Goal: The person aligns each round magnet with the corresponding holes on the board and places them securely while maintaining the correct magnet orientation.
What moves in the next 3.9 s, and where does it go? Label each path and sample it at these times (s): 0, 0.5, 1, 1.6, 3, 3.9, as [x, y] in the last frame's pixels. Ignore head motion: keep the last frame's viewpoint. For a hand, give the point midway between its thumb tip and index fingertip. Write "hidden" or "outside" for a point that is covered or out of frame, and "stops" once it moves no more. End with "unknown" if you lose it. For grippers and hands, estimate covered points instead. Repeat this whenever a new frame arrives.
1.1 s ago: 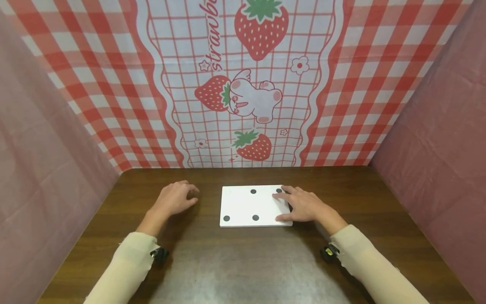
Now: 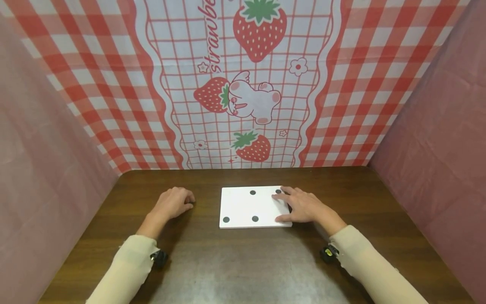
round black magnet: [191, 203] [192, 202] [192, 202] [199, 198] [218, 192] hidden
left hand: [199, 203] [198, 203] [198, 202] [205, 198] [224, 192] unknown

